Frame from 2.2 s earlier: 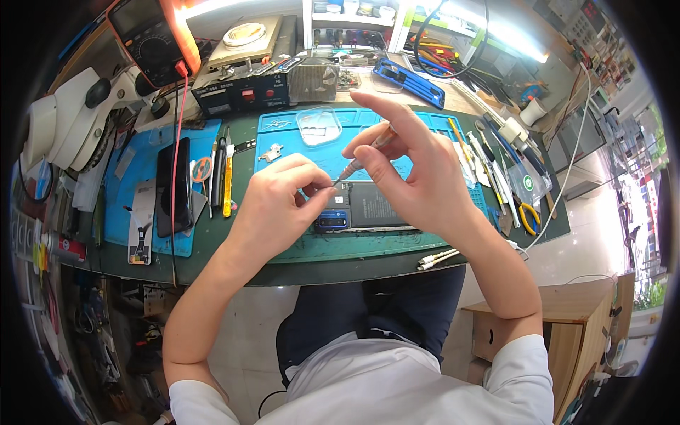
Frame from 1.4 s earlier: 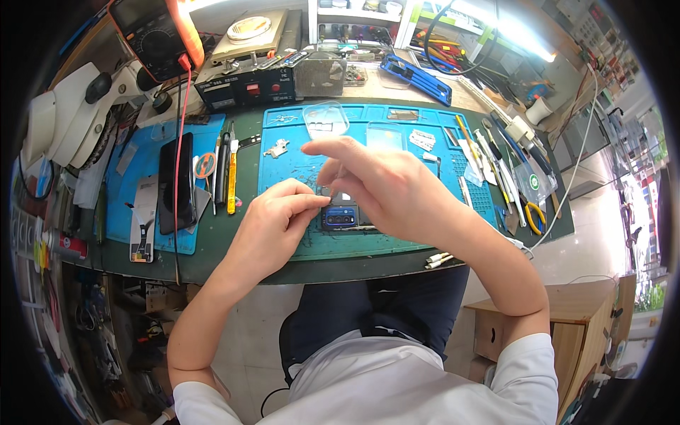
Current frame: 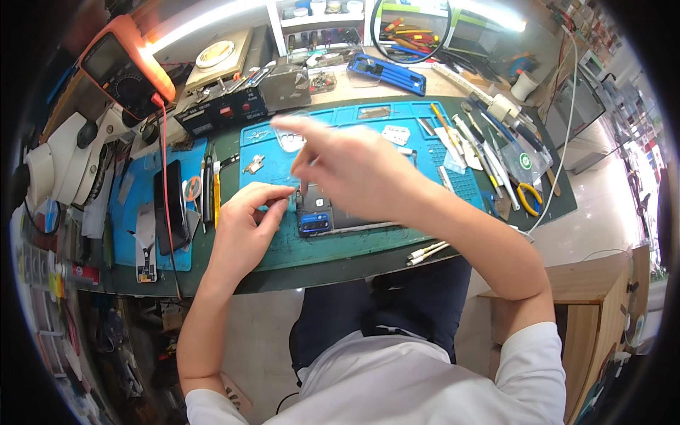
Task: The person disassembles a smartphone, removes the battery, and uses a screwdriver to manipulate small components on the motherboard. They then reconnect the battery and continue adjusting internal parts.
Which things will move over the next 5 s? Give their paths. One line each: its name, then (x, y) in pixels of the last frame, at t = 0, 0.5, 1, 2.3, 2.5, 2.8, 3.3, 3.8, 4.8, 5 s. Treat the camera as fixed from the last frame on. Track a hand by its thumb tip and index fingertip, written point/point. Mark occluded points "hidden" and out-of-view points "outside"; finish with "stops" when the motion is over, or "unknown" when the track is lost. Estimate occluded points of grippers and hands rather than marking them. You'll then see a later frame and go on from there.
slim precision screwdriver: (303, 170) (386, 129) (395, 123) (392, 115) (399, 114) (418, 160) (425, 197) hidden hidden hidden
left hand: (284, 204)/(290, 192) (327, 130)/(330, 116) (341, 155)/(344, 142) (353, 147)/(348, 143) (351, 152)/(348, 150) (379, 199)/(388, 192) (381, 228)/(398, 223) (381, 221)/(396, 205) (385, 223)/(393, 195) (386, 223)/(393, 194)
right hand: (307, 174)/(282, 121) (389, 117)/(391, 87) (396, 114)/(400, 82) (391, 111)/(397, 73) (395, 109)/(393, 73) (422, 157)/(411, 122) (423, 203)/(412, 169) (408, 216)/(400, 159) (409, 218)/(395, 153) (408, 214)/(399, 147)

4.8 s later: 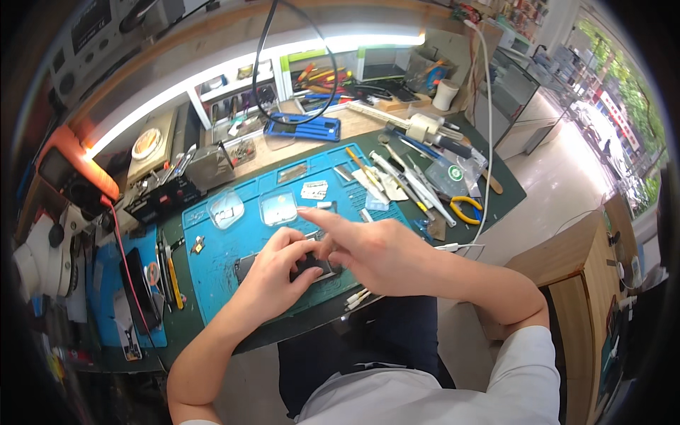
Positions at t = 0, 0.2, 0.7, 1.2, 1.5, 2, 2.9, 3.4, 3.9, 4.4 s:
slim precision screwdriver: hidden hidden hidden (298, 187) (293, 190) (297, 200) (324, 208) (321, 214) (317, 206) (314, 203)
left hand: (320, 276)/(320, 249) (320, 275)/(320, 248) (320, 276)/(322, 248) (289, 249)/(295, 241) (265, 222)/(260, 207) (282, 233)/(275, 228) (309, 241)/(313, 228) (308, 244)/(314, 232) (322, 282)/(324, 244) (324, 282)/(324, 244)
right hand: (335, 268)/(303, 215) (330, 267)/(301, 212) (338, 260)/(303, 210) (297, 182)/(298, 153) (292, 184)/(293, 155) (298, 197)/(289, 160) (325, 203)/(311, 173) (320, 215)/(302, 193) (316, 208)/(290, 171) (300, 215)/(282, 170)

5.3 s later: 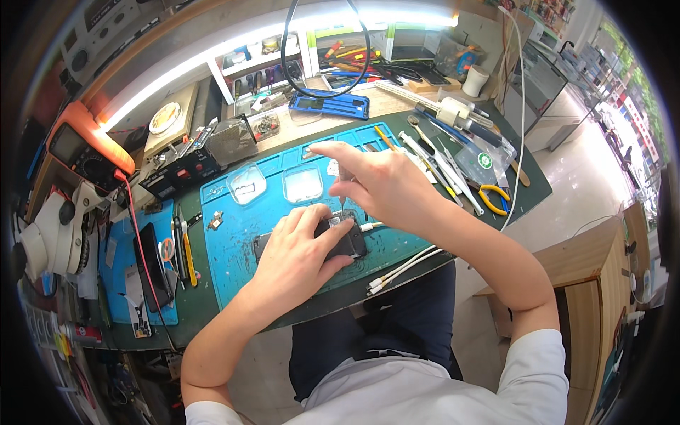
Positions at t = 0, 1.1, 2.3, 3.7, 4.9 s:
slim precision screwdriver: (344, 178) (347, 179) (329, 158) (372, 183) (355, 179)
right hand: (340, 192)/(316, 144) (344, 188)/(322, 139) (323, 156)/(325, 119) (370, 191)/(357, 150) (348, 187)/(331, 141)

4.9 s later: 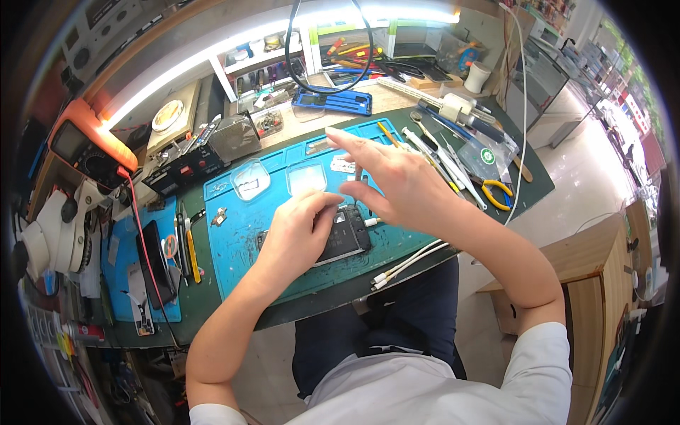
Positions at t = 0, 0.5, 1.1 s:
slim precision screwdriver: (358, 173) (359, 172) (331, 159)
left hand: (333, 211)/(340, 200) (334, 209)/(340, 199) (284, 181)/(285, 169)
right hand: (352, 181)/(335, 136) (353, 181)/(336, 132) (326, 158)/(324, 119)

